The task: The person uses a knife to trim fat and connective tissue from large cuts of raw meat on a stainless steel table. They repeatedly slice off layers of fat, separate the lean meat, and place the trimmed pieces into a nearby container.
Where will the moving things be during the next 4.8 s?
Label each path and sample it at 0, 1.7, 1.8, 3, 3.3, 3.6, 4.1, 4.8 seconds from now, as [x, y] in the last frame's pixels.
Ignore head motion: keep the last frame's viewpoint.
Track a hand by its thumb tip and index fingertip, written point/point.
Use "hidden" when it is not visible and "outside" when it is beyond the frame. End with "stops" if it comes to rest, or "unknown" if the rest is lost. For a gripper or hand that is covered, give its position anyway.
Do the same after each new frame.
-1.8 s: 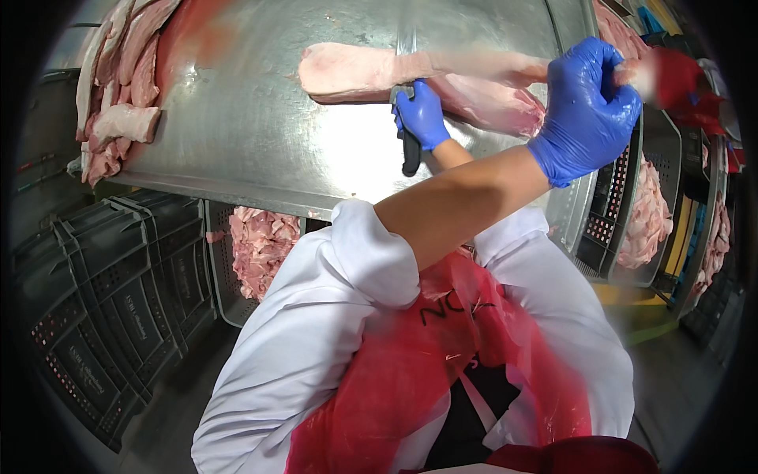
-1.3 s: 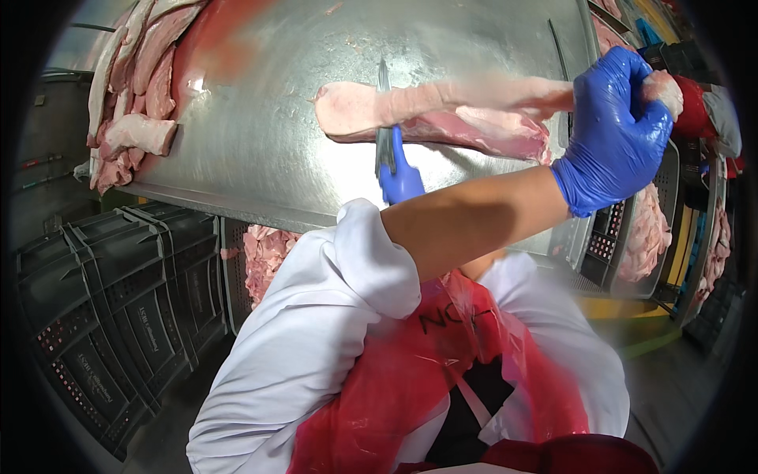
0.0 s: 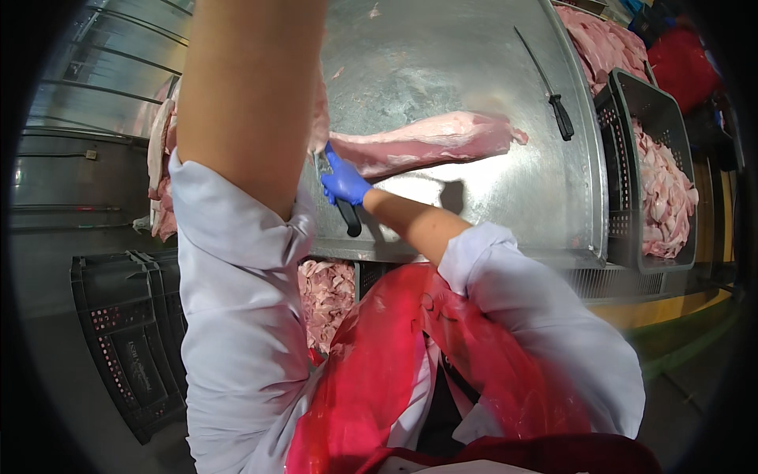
large black-handled knife: [330, 180] [521, 198] [518, 195] [538, 198] [551, 190] [563, 206] [495, 222] [501, 220]
long wide strip of fat: [320, 101] [388, 211] [391, 211] [358, 128] [331, 189] [400, 200] [395, 212] [346, 112]
left hand: outside [409, 216]/[410, 206] [436, 213]/[439, 201] [313, 154]/[314, 131] [221, 194]/[215, 175] [322, 239]/[309, 233] [438, 211]/[438, 207] [345, 93]/[359, 88]
right hand: [322, 186]/[325, 152] [540, 215]/[523, 183] [539, 212]/[520, 181] [554, 221]/[548, 183] [554, 211]/[562, 172] [563, 230]/[572, 192] [519, 242]/[501, 211] [521, 237]/[508, 206]

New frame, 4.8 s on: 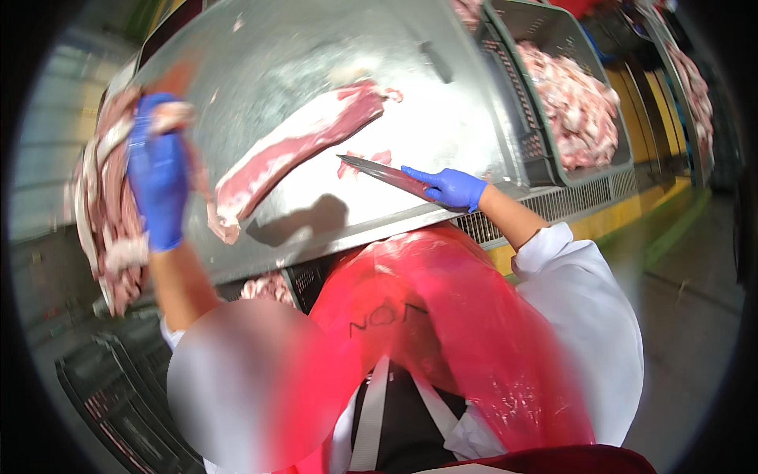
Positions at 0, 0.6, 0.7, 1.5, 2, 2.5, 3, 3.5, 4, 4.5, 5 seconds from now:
large black-handled knife: [400, 181] [472, 172] [480, 177] [322, 131] [316, 150] [365, 128] [306, 166] [316, 187] [265, 172] [266, 225] [237, 231]
long wide strip of fat: [187, 142] [606, 96] [579, 97] hidden hidden hidden hidden hidden hidden hidden hidden
thin pink meat strip: hidden hidden hidden hidden hidden hidden hidden [265, 173] [241, 188] [210, 203] [158, 296]
left hand: [180, 126]/[192, 115] [623, 80]/[624, 53] [473, 117]/[484, 84] [220, 284]/[217, 286] [228, 293]/[222, 293] [303, 165]/[299, 176] [290, 169]/[293, 177] [281, 158]/[289, 163] [266, 153]/[275, 158] [210, 169]/[221, 175] [165, 320]/[179, 318]
right hand: [427, 192]/[403, 166] [484, 204]/[487, 169] [488, 207]/[492, 173] [337, 143]/[320, 112] [350, 150]/[322, 139] [399, 145]/[376, 119] [329, 176]/[310, 157] [324, 194]/[312, 175] [278, 190]/[276, 173] [251, 219]/[247, 195] [239, 237]/[230, 216]

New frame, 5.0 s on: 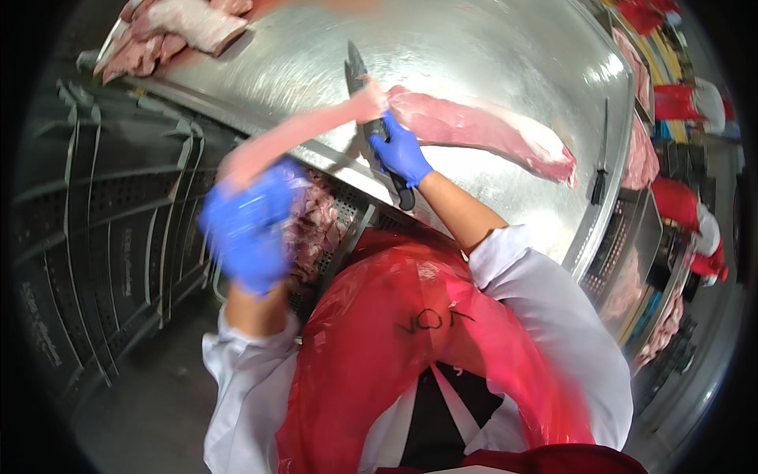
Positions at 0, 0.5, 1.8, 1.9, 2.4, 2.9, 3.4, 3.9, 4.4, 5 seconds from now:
large black-handled knife: [374, 130] [485, 157] [417, 117] [403, 128] [390, 150] [557, 168] [536, 191] [540, 168] [562, 207] [532, 174]
long pork loin: [476, 128] [476, 128] [476, 128] [476, 128] [476, 128] [476, 128] [480, 128] [482, 120] [487, 117] [472, 109]
left hand: [285, 182]/[300, 193] [343, 177]/[331, 175] [388, 125]/[385, 129] [385, 129]/[384, 131] [353, 136]/[353, 142] [389, 132]/[390, 116] [506, 128]/[514, 118] [507, 125]/[515, 116] [546, 138]/[538, 126] [528, 109]/[518, 111]
right hand: [373, 139]/[378, 108] [489, 188]/[494, 153] [427, 138]/[422, 101] [421, 147]/[410, 113] [406, 172]/[396, 135] [556, 168]/[571, 156] [533, 198]/[549, 179] [537, 172]/[552, 155] [557, 215]/[575, 200] [530, 182]/[544, 157]

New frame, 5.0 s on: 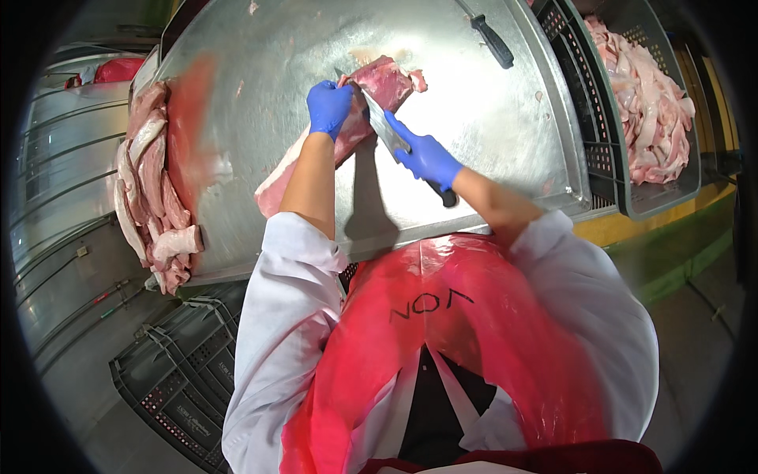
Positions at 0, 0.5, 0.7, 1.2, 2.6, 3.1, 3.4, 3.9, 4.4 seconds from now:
large black-handled knife: [392, 140] [363, 117] [382, 159] [352, 144] [285, 179] [276, 227] [265, 228] [554, 139] [563, 171]
long narrow strip of fat and sinew: [346, 83] [334, 83] [323, 107] [314, 92] [199, 170] [276, 162] [319, 159] [380, 159] [372, 177]
left hand: [346, 86]/[342, 97] [333, 74]/[334, 74] [312, 76]/[315, 79] [306, 62]/[308, 66] [136, 145]/[138, 146] unknown
right hand: [399, 148]/[388, 111] [368, 128]/[358, 94] [386, 172]/[374, 133] [339, 137]/[331, 104] [293, 190]/[281, 161] [287, 231]/[269, 206] [276, 238]/[259, 211] [543, 166]/[558, 136] [551, 189]/[565, 159]

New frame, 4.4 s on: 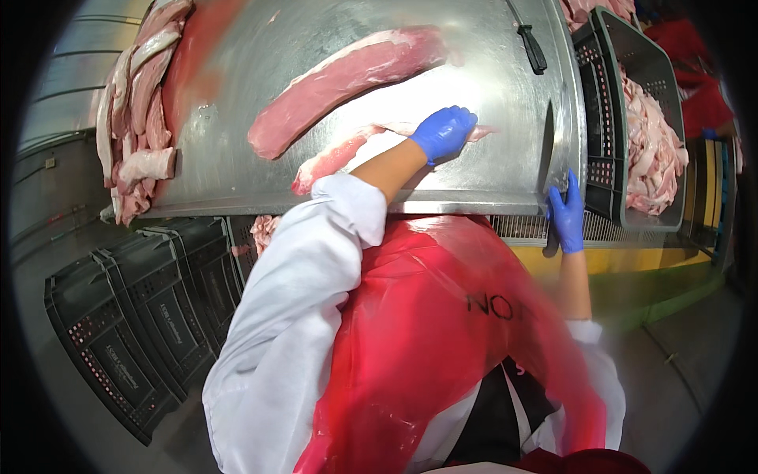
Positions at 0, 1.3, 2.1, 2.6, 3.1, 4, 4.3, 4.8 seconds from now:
large black-handled knife: [564, 175] [489, 133] [421, 130] [503, 138] [472, 112] [529, 137] [534, 153] [547, 127]
long narrow strip of fat and sinew: [385, 133] [382, 158] [408, 162] [383, 150] [450, 163] [346, 149] [381, 126] [394, 46]
left hand: [466, 131]/[465, 128] [377, 168]/[377, 177] [410, 181]/[399, 187] [378, 156]/[371, 164] [453, 185]/[437, 186] [425, 121]/[416, 122] [460, 72]/[437, 75] [234, 87]/[242, 102]
right hand: [551, 188]/[567, 166] [496, 153]/[482, 123] [441, 146]/[423, 125] [520, 168]/[513, 142] [484, 135]/[478, 110] [537, 155]/[535, 134] [537, 176]/[538, 153] [548, 150]/[548, 128]

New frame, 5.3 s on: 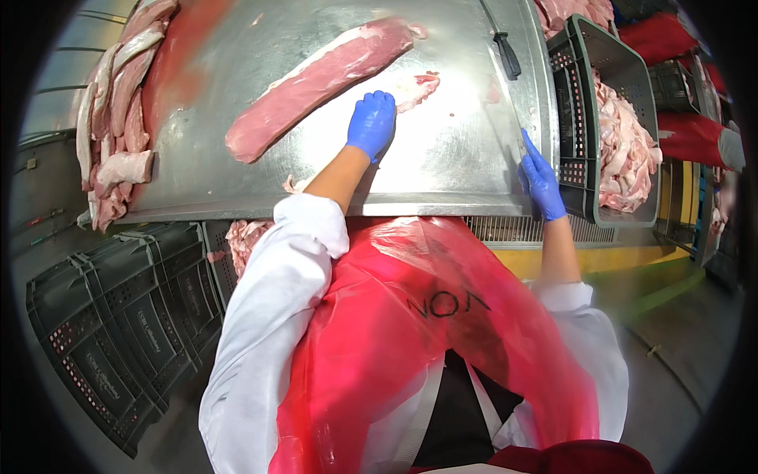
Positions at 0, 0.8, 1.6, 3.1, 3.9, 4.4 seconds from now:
large black-handled knife: [519, 130] [430, 119] [429, 140] [502, 162] [521, 213] hidden
long narrow strip of fat and sinew: [361, 133] [368, 130] [392, 147] [331, 97] hidden hidden
small red meat scrap: hidden hidden [431, 105] [502, 97] [477, 149] hidden
left hand: [387, 113]/[386, 103] [364, 143]/[368, 152] [380, 160]/[376, 162] [315, 82]/[312, 83] [507, 58]/[512, 41] [518, 197]/[535, 183]
right hand: [523, 156]/[522, 133] [451, 140]/[443, 118] [450, 163]/[445, 136] [516, 172]/[498, 174] [522, 234]/[529, 211] [560, 293]/[568, 269]

